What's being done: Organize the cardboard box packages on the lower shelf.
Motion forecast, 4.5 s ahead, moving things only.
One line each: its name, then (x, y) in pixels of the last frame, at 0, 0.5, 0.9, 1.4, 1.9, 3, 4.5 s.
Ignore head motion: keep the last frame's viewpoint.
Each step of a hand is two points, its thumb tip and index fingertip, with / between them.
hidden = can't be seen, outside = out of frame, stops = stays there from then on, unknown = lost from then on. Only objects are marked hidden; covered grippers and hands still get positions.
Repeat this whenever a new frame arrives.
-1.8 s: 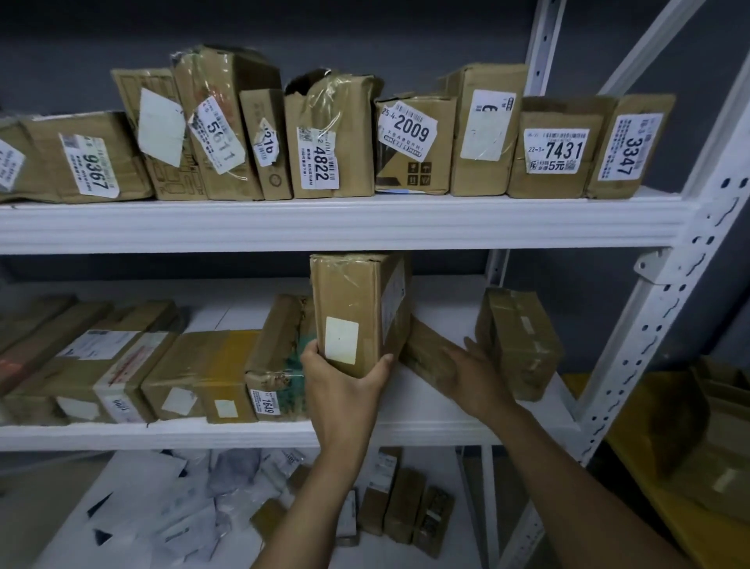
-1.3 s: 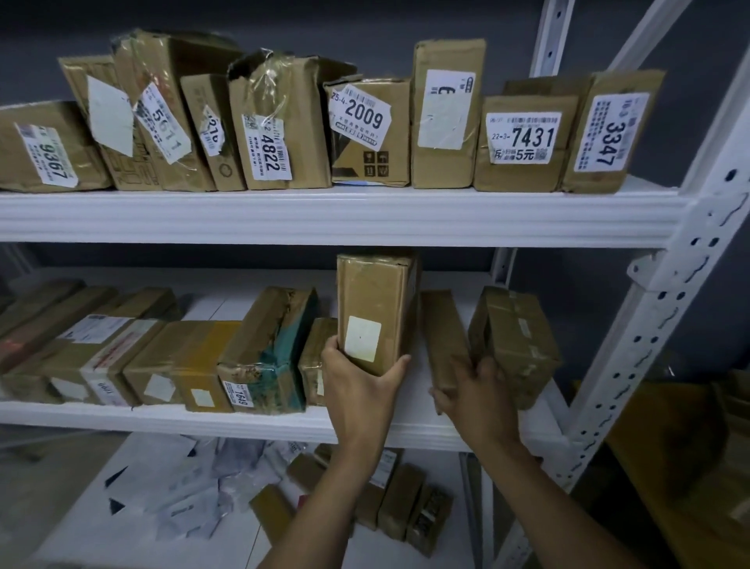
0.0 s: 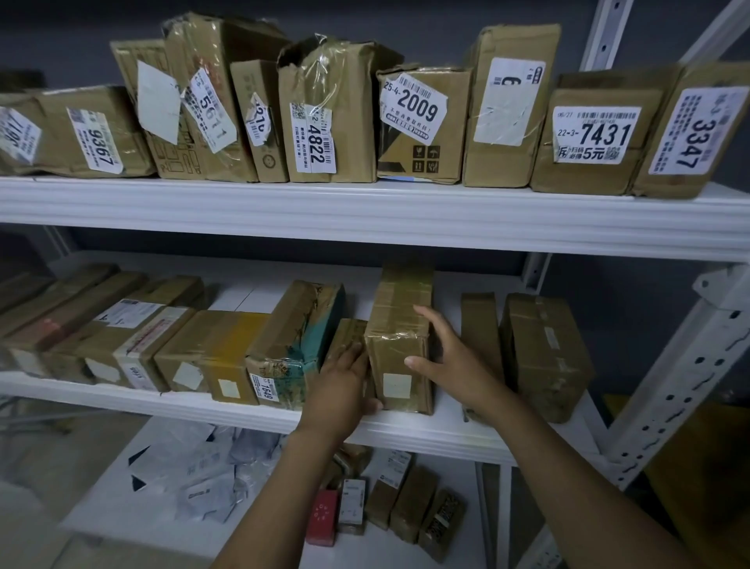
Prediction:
slim cardboard box labeled 9037: (482, 338) (482, 338) (479, 346) (478, 357) (492, 412) outside (461, 381)
left hand: (381, 398)/(370, 338) (399, 353)/(388, 311) (409, 358)/(400, 314) (403, 362)/(393, 310) (447, 406)/(447, 375) outside (414, 360)/(416, 315)
right hand: (406, 358)/(412, 304) (405, 353)/(423, 296) (458, 381)/(475, 364) (495, 379)/(511, 358) (553, 455)/(535, 445) outside (444, 426)/(455, 380)

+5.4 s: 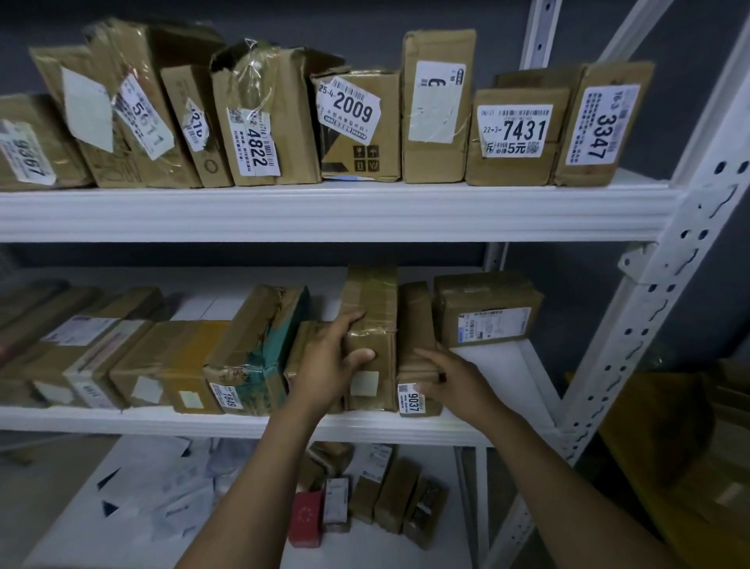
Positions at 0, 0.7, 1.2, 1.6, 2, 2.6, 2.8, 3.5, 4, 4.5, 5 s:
slim cardboard box labeled 9037: (417, 346) (421, 351) (437, 331) stops
cardboard box labeled 6095: (487, 307) (487, 307) (487, 307) (493, 308) (492, 312) (497, 312) (501, 313) (515, 307) (535, 326) (541, 347) (504, 373)
left hand: (371, 351)/(365, 309) (372, 362)/(354, 304) (477, 341)/(480, 303) (470, 328)/(465, 290) (475, 339)/(465, 291) (479, 328)/(465, 296) (479, 326)/(466, 291) (505, 329)/(460, 289) (533, 353)/(480, 295) (507, 365)/(503, 309) (489, 396)/(506, 356)
right hand: (416, 388)/(414, 349) (419, 387)/(415, 348) (501, 380)/(505, 337) (516, 385)/(519, 342) (512, 388)/(514, 345) (514, 394)/(504, 361) (515, 391)/(506, 361) (516, 339)/(540, 310) (544, 354)/(561, 318) (551, 386)/(591, 320) (506, 411)/(522, 368)

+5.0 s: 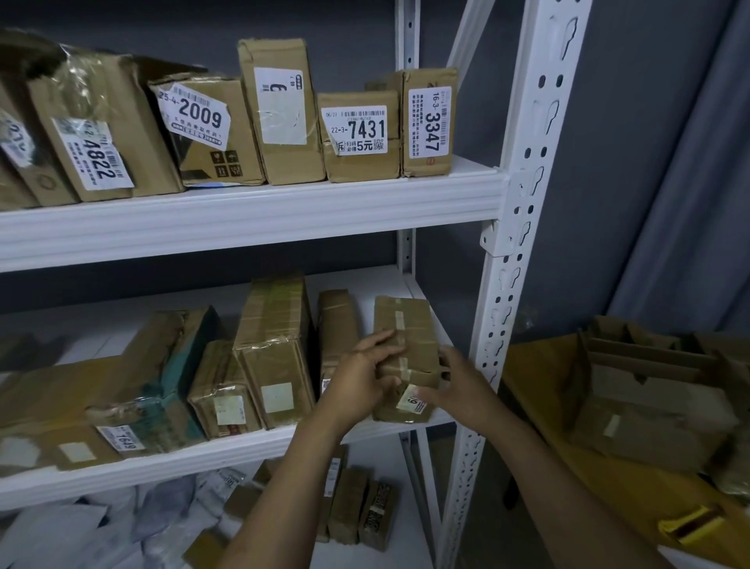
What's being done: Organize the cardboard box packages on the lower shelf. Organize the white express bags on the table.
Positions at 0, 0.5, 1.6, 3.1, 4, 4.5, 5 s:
cardboard box labeled 6095: (405, 355) (392, 347) (378, 346) hidden hidden hidden hidden
left hand: (394, 380)/(405, 340) (355, 386)/(343, 336) (305, 370)/(267, 328) outside outside outside outside
right hand: (411, 390)/(423, 349) (399, 374)/(402, 332) (379, 375)/(381, 332) outside outside outside outside

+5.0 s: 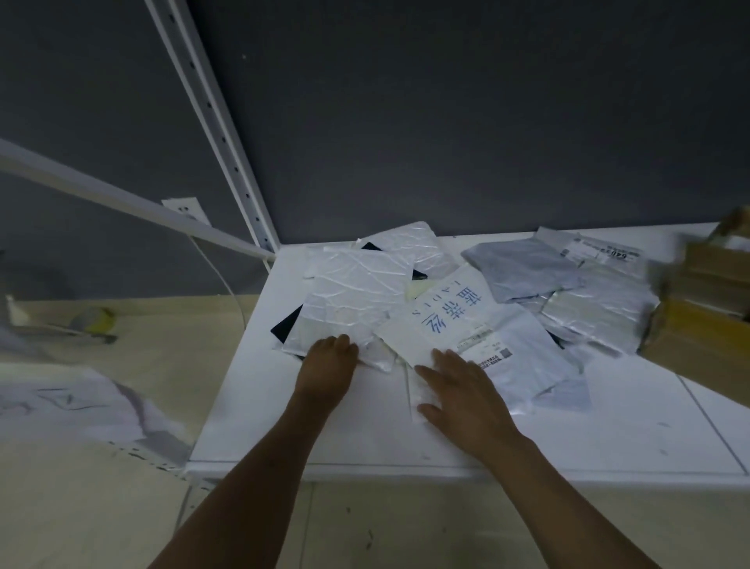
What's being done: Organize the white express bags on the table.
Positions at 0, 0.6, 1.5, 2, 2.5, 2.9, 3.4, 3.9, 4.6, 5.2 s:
white bubble mailer with red-marked label: (349, 303) (303, 334) (309, 394) (286, 396) (268, 390) (268, 390) (285, 416) (263, 415) (228, 416) (228, 416)
black mailer with white label: (288, 325) (288, 325) (288, 325) (288, 325) (288, 325) (364, 307) (374, 353) (367, 326) (286, 404) (278, 414)
white bubble mailer labeled 6813: hidden hidden hidden hidden hidden hidden (378, 280) (378, 280) (378, 280) (379, 326)
left hand: (345, 384)/(342, 370) (258, 364)/(272, 377) (255, 444)/(236, 435) (313, 448)/(294, 406) (344, 380)/(326, 349) (356, 368)/(354, 371) (371, 374)/(381, 373) (327, 372)/(321, 353) (313, 414)/(300, 368) (317, 412)/(307, 366)
right hand: (421, 416)/(421, 373) (379, 362)/(392, 338) (351, 416)/(334, 394) (340, 411)/(334, 387) (409, 383)/(406, 350) (432, 400)/(447, 384) (387, 362)/(382, 370) (428, 333)/(415, 329) (368, 385)/(369, 357) (408, 397)/(399, 388)

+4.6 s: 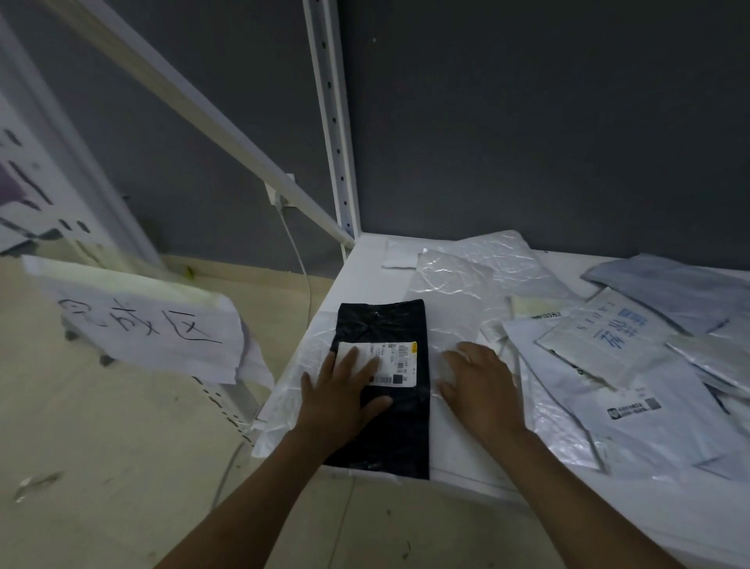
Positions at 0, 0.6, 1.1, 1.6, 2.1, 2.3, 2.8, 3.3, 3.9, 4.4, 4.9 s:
black mailer with white label: (380, 381) (388, 380) (357, 376) stops
white bubble mailer labeled 6813: (449, 311) (474, 324) (503, 288) (490, 358) (499, 374) (470, 361) (422, 391) (432, 390) (443, 394) stops
small white mailer with blue lettering: (609, 336) (609, 336) (609, 336) (609, 336) (609, 336) (609, 336) (609, 336) (609, 336) (658, 335) (625, 295) (535, 348)
left hand: (389, 401)/(374, 353) (398, 400)/(381, 353) (455, 352)/(422, 297) (433, 344)/(433, 346) (414, 344)/(380, 281) (382, 385)/(356, 353) (366, 392)/(349, 359) (407, 382)/(404, 353) (504, 412)/(469, 370) (558, 351)/(513, 283) (477, 337)/(477, 345)
right hand: (443, 386)/(447, 358) (487, 409)/(480, 396) (583, 266)/(576, 255) (547, 301)/(610, 262) (549, 342)/(550, 352) (495, 384)/(497, 369) (456, 410)/(455, 367) (514, 413)/(512, 390) (628, 388)/(641, 364) (716, 282)/(698, 263) (607, 315)/(643, 289)

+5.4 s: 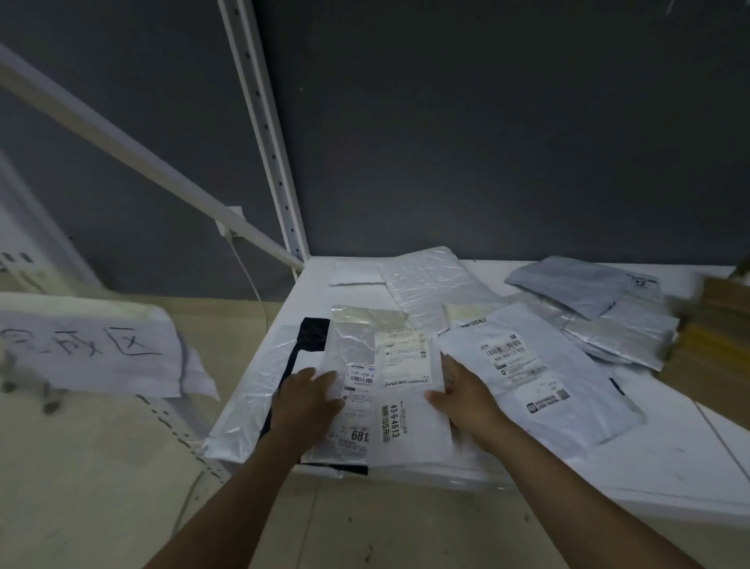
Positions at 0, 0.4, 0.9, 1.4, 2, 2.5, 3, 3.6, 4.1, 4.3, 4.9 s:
small white mailer with blue lettering: (411, 397) (391, 397) (401, 386) (396, 393) (391, 428) (448, 374) (433, 347) (408, 382) (402, 382) (416, 381) (416, 387)
pale gray-white poly mailer with shipping label: (533, 375) (533, 375) (538, 371) (522, 386) (348, 329) (351, 345) (406, 390) (365, 387) (358, 380) (362, 384) (359, 374)
left hand: (342, 393)/(334, 366) (388, 415)/(370, 369) (427, 374)/(418, 355) (499, 384)/(431, 338) (314, 321)/(303, 319) (307, 334)/(300, 311) (386, 379)/(349, 335) (325, 391)/(325, 380) (361, 408)/(339, 370) (347, 394)/(345, 366) (421, 413)/(402, 372)
right hand: (427, 391)/(427, 358) (431, 384)/(431, 377) (506, 401)/(510, 389) (516, 397)/(525, 366) (370, 464)/(373, 389) (454, 386)/(441, 364) (485, 401)/(465, 360) (403, 457)/(394, 409) (402, 443)/(393, 409) (427, 438)/(411, 407) (480, 400)/(512, 365)

